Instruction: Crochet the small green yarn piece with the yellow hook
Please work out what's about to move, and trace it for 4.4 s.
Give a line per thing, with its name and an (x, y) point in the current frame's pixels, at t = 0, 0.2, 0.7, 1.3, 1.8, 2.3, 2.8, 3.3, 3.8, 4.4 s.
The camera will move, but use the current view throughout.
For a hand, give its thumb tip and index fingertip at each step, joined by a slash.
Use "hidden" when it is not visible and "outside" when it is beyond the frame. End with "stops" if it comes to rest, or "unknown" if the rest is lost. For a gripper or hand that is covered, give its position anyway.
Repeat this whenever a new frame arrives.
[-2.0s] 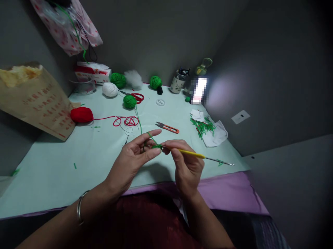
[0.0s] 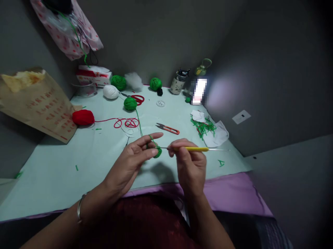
yellow crochet hook: (193, 149) (191, 148) (184, 174) (177, 175) (193, 147) (190, 170) (194, 155) (190, 153) (199, 153) (191, 154)
right hand: (177, 148)/(169, 147) (176, 146)/(169, 146) (167, 160)/(159, 153) (166, 157)/(158, 151) (178, 145)/(171, 144) (169, 158)/(161, 152) (171, 150)/(165, 147) (174, 147)/(167, 145) (178, 151)/(169, 148) (172, 149)/(165, 147)

